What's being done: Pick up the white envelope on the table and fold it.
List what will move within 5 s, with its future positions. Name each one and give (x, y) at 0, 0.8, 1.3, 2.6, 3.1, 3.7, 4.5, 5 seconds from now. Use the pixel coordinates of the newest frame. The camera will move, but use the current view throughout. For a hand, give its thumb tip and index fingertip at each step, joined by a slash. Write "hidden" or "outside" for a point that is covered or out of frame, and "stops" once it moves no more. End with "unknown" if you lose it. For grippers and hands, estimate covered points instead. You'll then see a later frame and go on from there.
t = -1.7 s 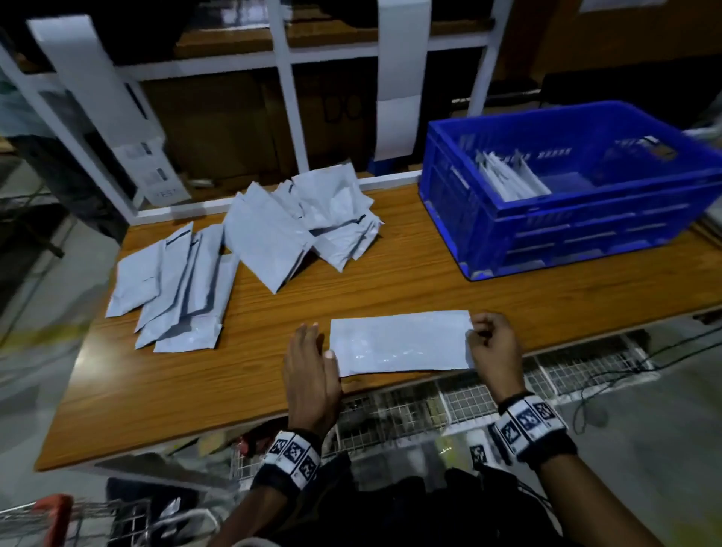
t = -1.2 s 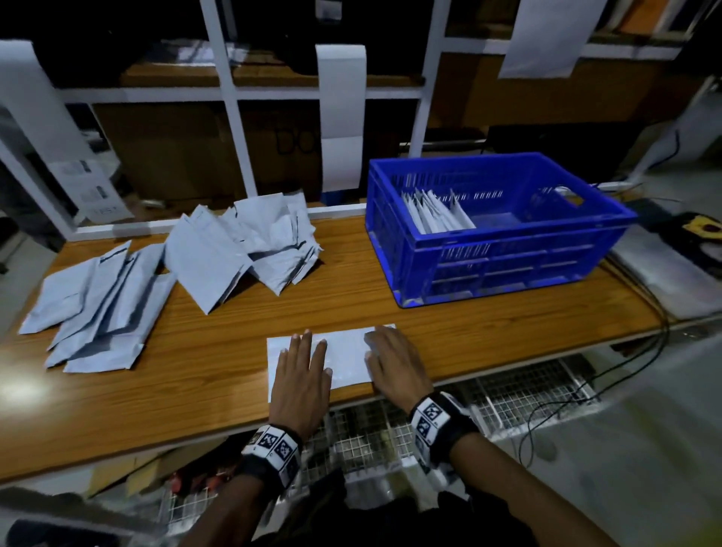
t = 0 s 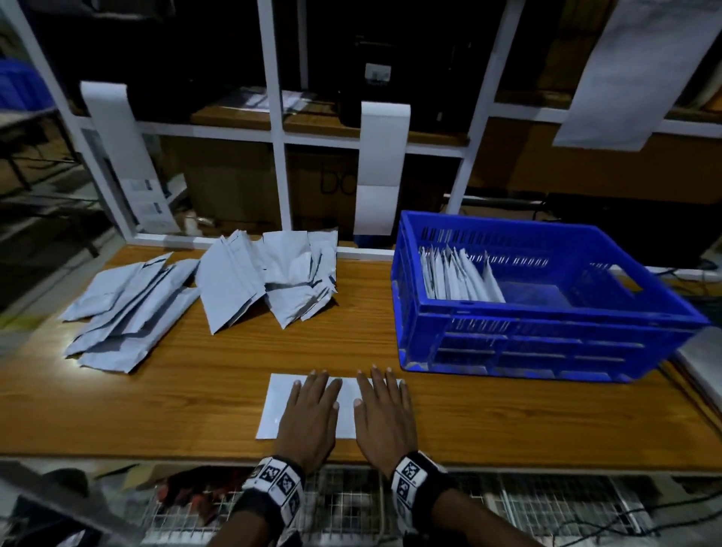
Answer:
left hand: (330, 399)/(332, 394) (290, 400)/(299, 371) (284, 398)/(292, 374) (276, 401)/(285, 376) (275, 401)/(282, 382) (277, 400)/(285, 373) (325, 406)/(330, 384) (336, 419)/(340, 396)
right hand: (357, 401)/(360, 375) (359, 408)/(365, 380) (316, 398)/(320, 375) (347, 399)/(351, 376) (336, 381)/(346, 362) (365, 395)/(371, 373) (348, 402)/(350, 381) (357, 410)/(364, 389)

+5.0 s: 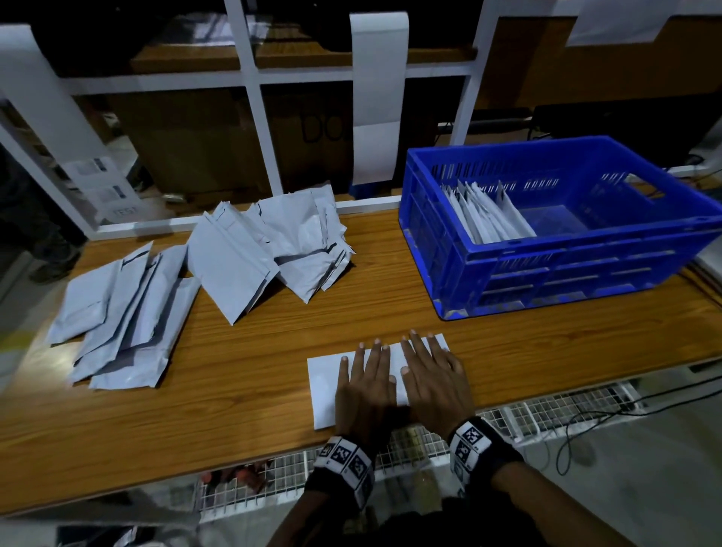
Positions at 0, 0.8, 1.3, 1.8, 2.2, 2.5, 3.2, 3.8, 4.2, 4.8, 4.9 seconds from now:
white envelope with black stripe: (386, 380) (381, 381) (368, 347) (372, 385) (371, 383) (371, 383) (371, 383) (362, 385) (362, 385) (405, 402) (424, 399)
left hand: (390, 383)/(386, 360) (341, 379)/(333, 345) (314, 364)/(316, 367) (348, 395)/(337, 405) (357, 379)/(353, 350) (347, 379)/(342, 349) (320, 375)/(314, 347) (317, 376)/(311, 345) (319, 376)/(314, 354) (350, 381)/(361, 380) (369, 377)/(382, 376)
right hand: (410, 371)/(409, 347) (403, 368)/(410, 345) (423, 346)/(419, 342) (433, 393)/(414, 392) (377, 370)/(365, 352) (380, 372)/(384, 344) (341, 375)/(346, 347) (389, 363)/(393, 334) (400, 362)/(404, 328) (442, 380)/(443, 371) (470, 376)/(469, 368)

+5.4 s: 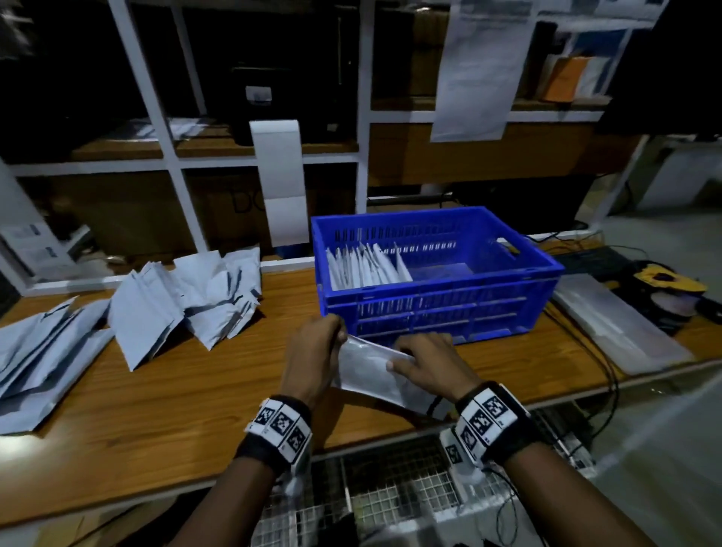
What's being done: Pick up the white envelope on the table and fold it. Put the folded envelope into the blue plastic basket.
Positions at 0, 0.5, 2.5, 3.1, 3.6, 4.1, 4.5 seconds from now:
white envelope with black stripe: (381, 373) (403, 238) (427, 278) (411, 279) (409, 277) (407, 275) (402, 276)
left hand: (343, 337)/(342, 346) (352, 244)/(340, 221) (348, 249)/(336, 232) (346, 248)/(337, 234) (345, 249)/(338, 236) (345, 252)/(338, 239) (345, 255)/(339, 241)
right hand: (385, 363)/(398, 366) (427, 234)/(431, 237) (429, 270)/(422, 270) (406, 248)/(412, 256) unknown

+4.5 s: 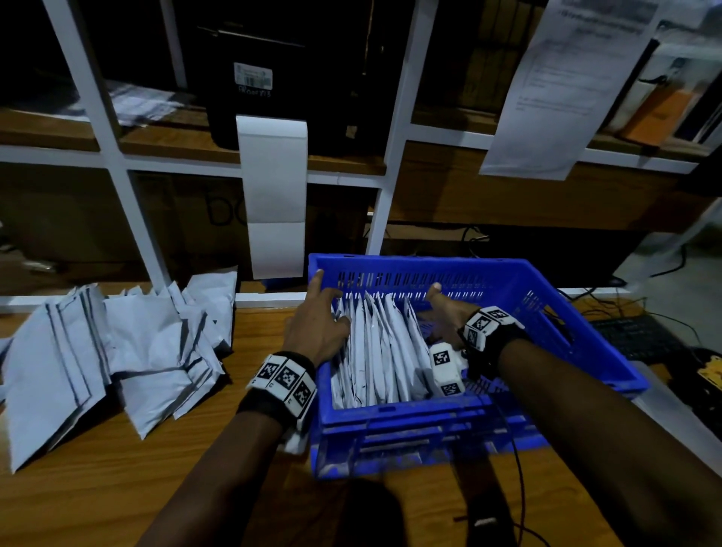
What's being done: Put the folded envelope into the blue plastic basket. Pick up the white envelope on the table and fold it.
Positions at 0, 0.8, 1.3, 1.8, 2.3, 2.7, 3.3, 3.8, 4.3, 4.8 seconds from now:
white envelope: (39, 381) (39, 381) (39, 381) (39, 381) (39, 381) (39, 381) (11, 383) (64, 523) outside outside
left hand: (349, 319)/(343, 296) (343, 312)/(340, 300) (326, 386)/(322, 354) outside/(77, 539) outside outside outside outside outside outside/(177, 540)
right hand: (431, 283)/(425, 313) (416, 270)/(428, 283) (432, 374)/(434, 345) outside/(255, 496) outside/(88, 516) (17, 478)/(47, 431) (32, 421)/(29, 432) (145, 524)/(153, 500) outside/(269, 543) outside/(236, 528)

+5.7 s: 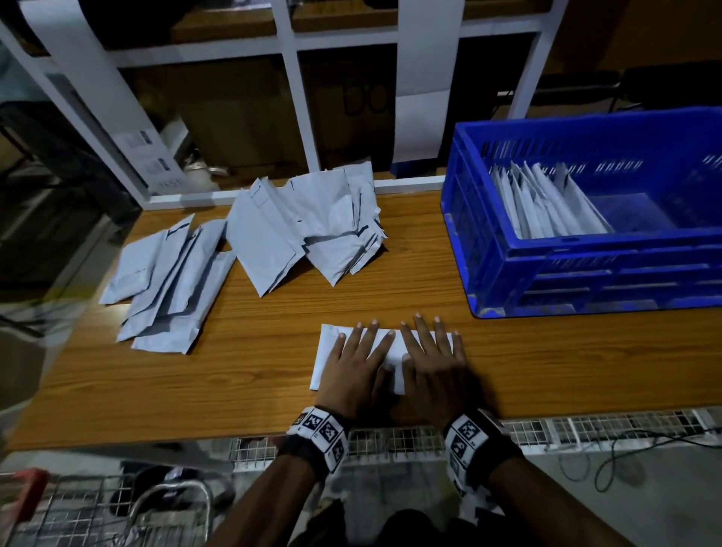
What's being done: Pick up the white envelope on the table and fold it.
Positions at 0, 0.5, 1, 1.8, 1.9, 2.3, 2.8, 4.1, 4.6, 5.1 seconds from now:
left hand: (386, 367)/(385, 338) (350, 367)/(349, 333) (338, 361)/(340, 329) (323, 357)/(329, 325) (323, 356)/(330, 324) (320, 357)/(328, 324) (321, 358)/(332, 325) (326, 389)/(338, 382) (352, 368)/(357, 340) (354, 366)/(363, 340)
right hand: (411, 357)/(408, 326) (399, 352)/(407, 323) (385, 359)/(389, 327) (346, 351)/(356, 321) (346, 353)/(355, 324) (376, 358)/(382, 327) (433, 356)/(445, 329) (434, 362)/(412, 357) (379, 358)/(380, 335) (411, 357)/(419, 327)

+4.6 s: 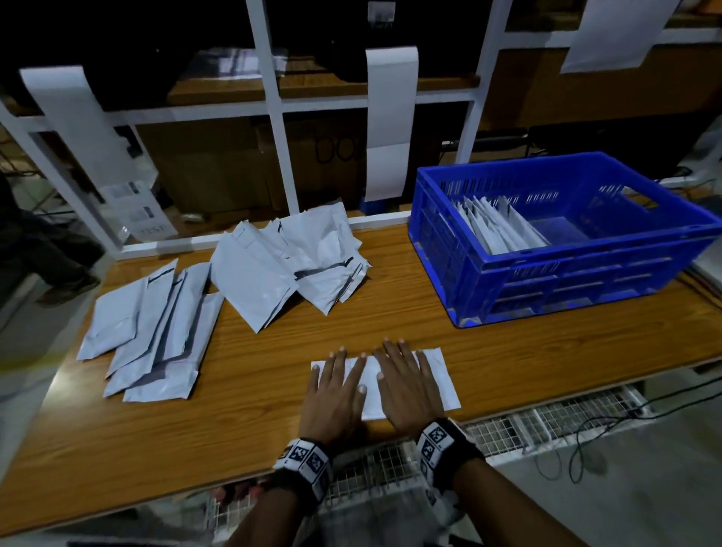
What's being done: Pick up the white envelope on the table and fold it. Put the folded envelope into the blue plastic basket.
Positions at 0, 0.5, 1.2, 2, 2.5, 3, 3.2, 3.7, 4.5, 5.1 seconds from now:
white envelope: (381, 386) (382, 385) (386, 385) (377, 384) (380, 382) (374, 383) (379, 383) (385, 401) (526, 372) (622, 245)
left hand: (359, 386)/(357, 361) (359, 385)/(362, 362) (394, 387)/(390, 368) (337, 378)/(334, 346) (334, 374)/(332, 346) (332, 375)/(330, 347) (332, 377)/(331, 345) (346, 387)/(342, 365) (500, 336)/(500, 306) (568, 261)/(569, 217)
right hand: (382, 374)/(378, 354) (410, 369)/(411, 342) (413, 367)/(416, 343) (414, 367)/(417, 343) (363, 381)/(368, 362) (397, 377)/(416, 342) (414, 368)/(435, 337) (414, 394)/(433, 362) (572, 381)/(569, 381) (679, 283)/(681, 249)

